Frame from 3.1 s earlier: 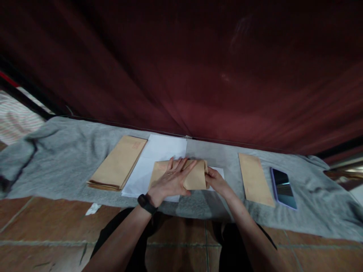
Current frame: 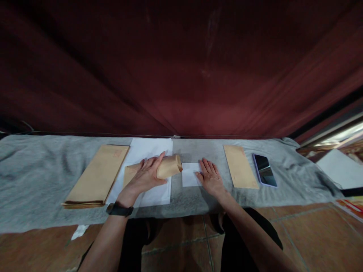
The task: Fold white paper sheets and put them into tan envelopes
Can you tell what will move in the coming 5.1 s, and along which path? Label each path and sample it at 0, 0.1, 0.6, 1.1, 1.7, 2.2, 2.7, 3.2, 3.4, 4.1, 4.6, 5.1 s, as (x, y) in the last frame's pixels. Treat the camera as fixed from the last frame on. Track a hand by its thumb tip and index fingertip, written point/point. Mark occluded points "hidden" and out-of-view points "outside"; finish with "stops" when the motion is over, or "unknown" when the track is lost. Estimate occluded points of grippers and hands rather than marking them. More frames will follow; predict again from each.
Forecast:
tan envelope: (153, 170) (153, 171) (154, 170) (156, 171) (155, 171) (155, 169) (161, 169) (169, 170) (171, 170) (175, 166) (191, 150) (191, 152)
folded white paper sheet: (196, 175) (197, 174) (196, 174) (207, 159) (198, 164) (196, 167) (197, 167) (198, 167) (198, 165) hidden hidden hidden
left hand: (164, 179)/(163, 153) (164, 179)/(164, 154) (163, 179)/(164, 154) (166, 179)/(168, 154) (167, 180)/(168, 154) (167, 176)/(168, 152) (171, 179)/(173, 153) (178, 181)/(181, 156) (181, 181)/(185, 156) (184, 176)/(190, 156) (187, 165)/(180, 155) (198, 170)/(196, 168)
right hand: (198, 173)/(200, 162) (202, 171)/(207, 160) (205, 173)/(211, 169) (218, 161)/(220, 165) (209, 164)/(213, 168) (208, 166)/(208, 169) unknown

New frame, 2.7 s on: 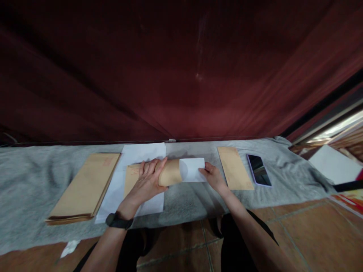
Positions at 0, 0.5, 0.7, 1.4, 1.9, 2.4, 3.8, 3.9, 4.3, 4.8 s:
tan envelope: (153, 175) (161, 176) (164, 176) (168, 171) (184, 155) (184, 157) (189, 171) stops
left hand: (165, 185)/(166, 159) (172, 186)/(174, 161) (175, 187)/(177, 161) (177, 181)/(182, 160) (180, 170)/(173, 160) (192, 174)/(190, 172) (187, 176)/(190, 173) (191, 177)/(193, 168) (193, 157)/(195, 150) (196, 164)/(199, 156)

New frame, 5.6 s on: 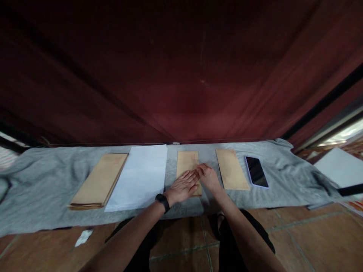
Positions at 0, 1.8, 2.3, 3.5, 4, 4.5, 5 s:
right hand: (200, 169)/(196, 170) (181, 190)/(177, 178) (191, 188)/(186, 187) (180, 205)/(182, 189) (189, 212)/(194, 190) (196, 208)/(195, 193) (201, 198)/(199, 183)

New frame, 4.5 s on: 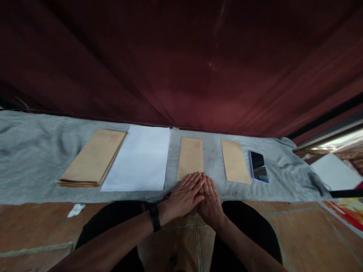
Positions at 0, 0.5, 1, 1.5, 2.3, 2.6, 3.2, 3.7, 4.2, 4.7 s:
left hand: (203, 196)/(206, 178) (202, 200)/(198, 176) (198, 197)/(197, 175) (198, 197)/(194, 174) (195, 192)/(191, 170) (189, 184)/(190, 169) (195, 172)/(195, 159) (198, 155)/(201, 147) (200, 157)/(203, 150) (200, 174)/(200, 163)
right hand: (197, 196)/(199, 182) (202, 186)/(202, 172) (189, 182)/(189, 166) (195, 177)/(195, 163) (198, 176)/(199, 161) (193, 178)/(193, 164) (199, 175)/(198, 163) stops

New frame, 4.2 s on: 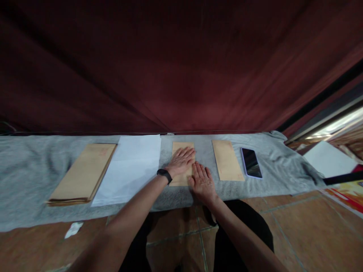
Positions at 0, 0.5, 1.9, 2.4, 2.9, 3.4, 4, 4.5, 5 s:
left hand: (192, 160)/(195, 153) (192, 177)/(193, 166) (181, 182)/(181, 169) (177, 183)/(179, 169) (177, 183)/(179, 170) (174, 183)/(177, 170) (175, 183)/(178, 170) (173, 184)/(178, 170) (172, 185)/(181, 171)
right hand: (190, 177)/(194, 165) (193, 178)/(192, 166) (192, 181)/(192, 168) (196, 180)/(195, 167) (180, 200)/(181, 181) (186, 196)/(191, 178) (189, 184)/(191, 169) (193, 182)/(193, 168) (198, 181)/(197, 166)

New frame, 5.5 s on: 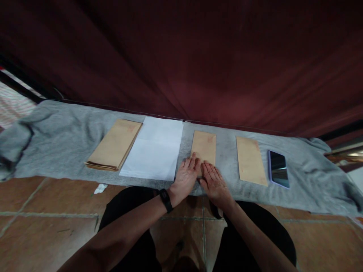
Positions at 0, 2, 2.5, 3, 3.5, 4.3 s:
tan envelope: (202, 153) (208, 147) (204, 152) stops
left hand: (193, 171)/(201, 160) (207, 164)/(206, 162) (199, 168)/(198, 166) (202, 174)/(204, 167) (211, 188)/(216, 176) (208, 195)/(219, 181)
right hand: (201, 180)/(202, 165) (207, 167)/(199, 170) (218, 163)/(213, 157) (206, 166)/(206, 155) (207, 144)/(207, 136) (195, 152)/(191, 144)

